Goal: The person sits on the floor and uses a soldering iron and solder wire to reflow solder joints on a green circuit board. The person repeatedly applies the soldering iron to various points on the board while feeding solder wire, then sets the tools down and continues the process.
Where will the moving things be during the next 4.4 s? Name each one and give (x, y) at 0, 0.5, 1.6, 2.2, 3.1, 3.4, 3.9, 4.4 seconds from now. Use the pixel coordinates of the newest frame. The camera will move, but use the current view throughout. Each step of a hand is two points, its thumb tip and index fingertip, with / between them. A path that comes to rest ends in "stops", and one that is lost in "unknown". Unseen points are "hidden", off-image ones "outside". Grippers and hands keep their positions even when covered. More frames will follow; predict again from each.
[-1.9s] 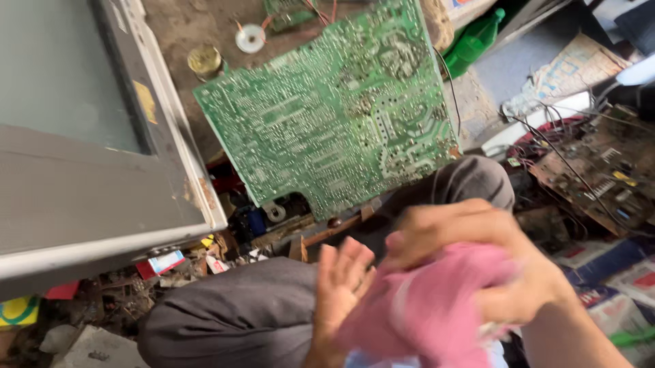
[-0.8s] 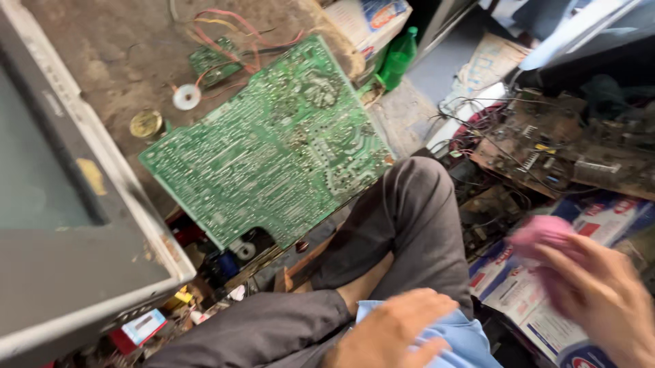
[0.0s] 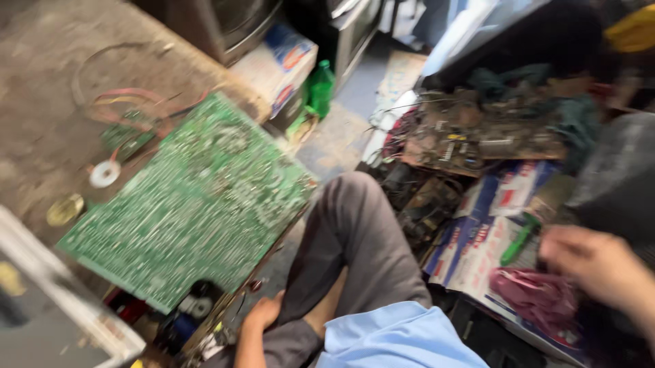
right hand: (558, 309)/(561, 315) (592, 278)/(588, 276) (347, 280)/(339, 264) (282, 288)/(289, 274) (274, 308)/(283, 290) (274, 310)/(290, 295) (295, 282)/(310, 272) (314, 243)/(325, 232)

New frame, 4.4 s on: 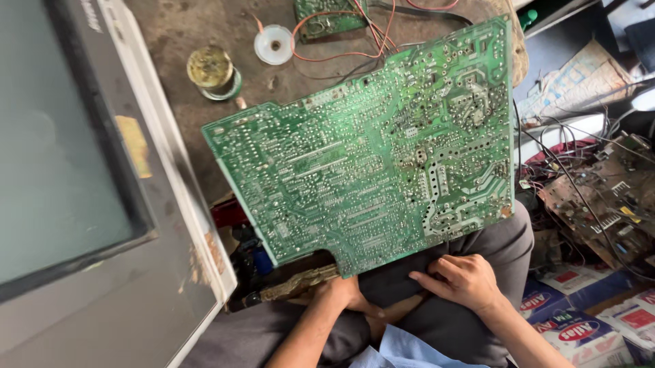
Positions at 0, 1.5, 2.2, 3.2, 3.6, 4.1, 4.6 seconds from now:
left hand: (380, 317)/(354, 255) (375, 327)/(339, 280) (372, 321)/(337, 277) (373, 323)/(335, 272) stops
right hand: (416, 277)/(438, 277) (439, 305)/(456, 304) (477, 270)/(477, 299) stops

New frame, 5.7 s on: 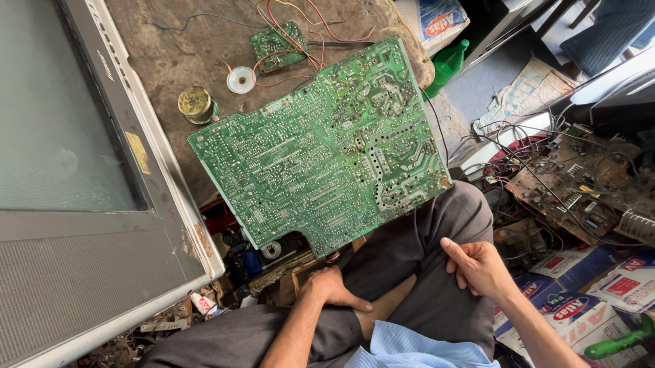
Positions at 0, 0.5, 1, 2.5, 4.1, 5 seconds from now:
yellow-handled soldering iron: hidden hidden hidden hidden (347, 217) (161, 164)
left hand: (366, 312)/(331, 279) (367, 311)/(332, 278) (367, 312)/(333, 279) outside/(276, 342) unknown
right hand: (446, 241)/(455, 273) (447, 240)/(455, 272) (448, 239)/(457, 271) (311, 215)/(312, 210) (362, 275)/(331, 239) (166, 161)/(155, 174)

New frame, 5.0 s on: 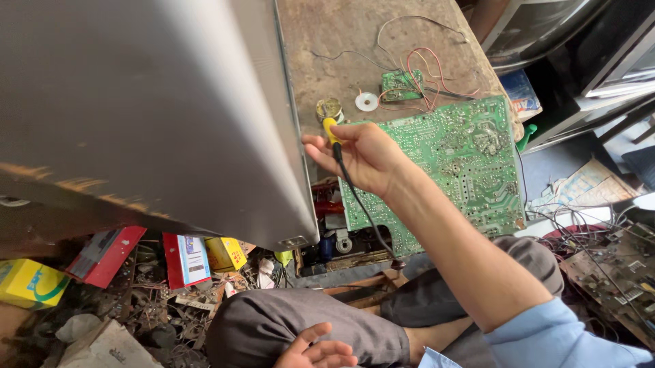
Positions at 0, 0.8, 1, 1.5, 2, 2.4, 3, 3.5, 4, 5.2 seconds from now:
large green circuit board: (445, 169) (445, 169) (445, 169) (445, 169) (445, 169) (445, 169) (445, 169) (445, 169) (425, 161) (450, 152)
yellow-handled soldering iron: (330, 127) (554, 211) (545, 222) (540, 218) (542, 222) (539, 233) (544, 297) (578, 208) (543, 183) (583, 163)
white solder wire spool: (366, 101) (366, 101) (371, 94) (330, 71) (313, 114) (370, 194) (339, 297) (369, 229) (365, 219) (367, 211)
left hand: (312, 351)/(328, 328) (384, 75)/(369, 77) (373, 90)/(356, 78) (334, 66)/(331, 62) (315, 103)/(310, 96) (376, 190)/(376, 185) (351, 296)/(350, 290) (381, 219)/(373, 221) (378, 208)/(369, 212) (380, 203)/(376, 197)
right hand: (336, 125)/(320, 133) (567, 250)/(533, 219) (560, 258)/(528, 229) (557, 253)/(523, 227) (559, 260)/(526, 232) (554, 273)/(527, 242) (569, 334)/(525, 292) (587, 256)/(600, 219) (541, 208)/(543, 197) (571, 210)/(567, 185)

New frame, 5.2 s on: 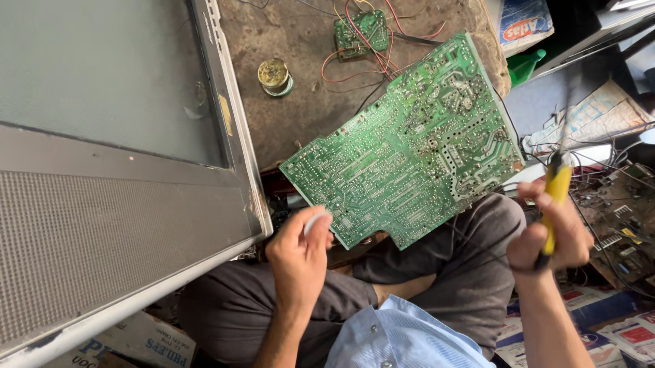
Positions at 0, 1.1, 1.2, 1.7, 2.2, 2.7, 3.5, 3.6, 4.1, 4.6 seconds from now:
large green circuit board: (407, 153) (436, 153) (437, 135) (398, 127) stops
yellow-handled soldering iron: (559, 174) (601, 165) (625, 131) (518, 38) (595, 52) (523, 281) (456, 286) (455, 283) (457, 282) (451, 281)
white solder wire spool: (316, 224) (320, 185) (321, 183) (354, 250) (353, 249) (350, 245) (353, 231) (354, 231) (346, 236) (345, 228)
left hand: (326, 220)/(323, 211) (336, 176)/(326, 169) (333, 176)/(323, 170) (360, 246)/(357, 242) (359, 244)/(353, 242) (358, 244)/(354, 235) (357, 228)/(351, 223) (358, 229)/(351, 222) (356, 233)/(350, 227) (357, 224)/(354, 219)
right hand: (534, 232)/(537, 197) (559, 172)/(574, 170) (581, 139)/(596, 135) (505, 32)/(504, 30) (574, 122)/(556, 99) (519, 320)/(543, 293) (470, 313)/(469, 294) (470, 309)/(468, 292) (469, 305)/(468, 291) (458, 304)/(461, 291)

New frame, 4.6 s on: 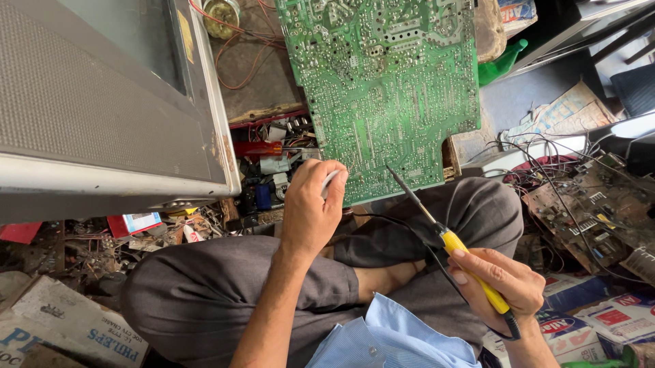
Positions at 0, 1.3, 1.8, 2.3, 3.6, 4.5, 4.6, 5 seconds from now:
yellow-handled soldering iron: (448, 238) (419, 227) (417, 223) (414, 226) (430, 222) stops
white solder wire spool: (332, 178) hidden hidden (344, 182) (346, 192) (352, 197) stops
left hand: (346, 173)/(342, 169) (357, 176)/(347, 171) (356, 175)/(347, 171) (357, 175)/(348, 171) (353, 190)/(342, 180) (361, 190)/(348, 185) stops
right hand: (455, 265)/(460, 246) (431, 252)/(437, 231) (430, 248)/(432, 228) (424, 253)/(422, 230) (448, 240)/(449, 226) (448, 238)/(448, 223) stops

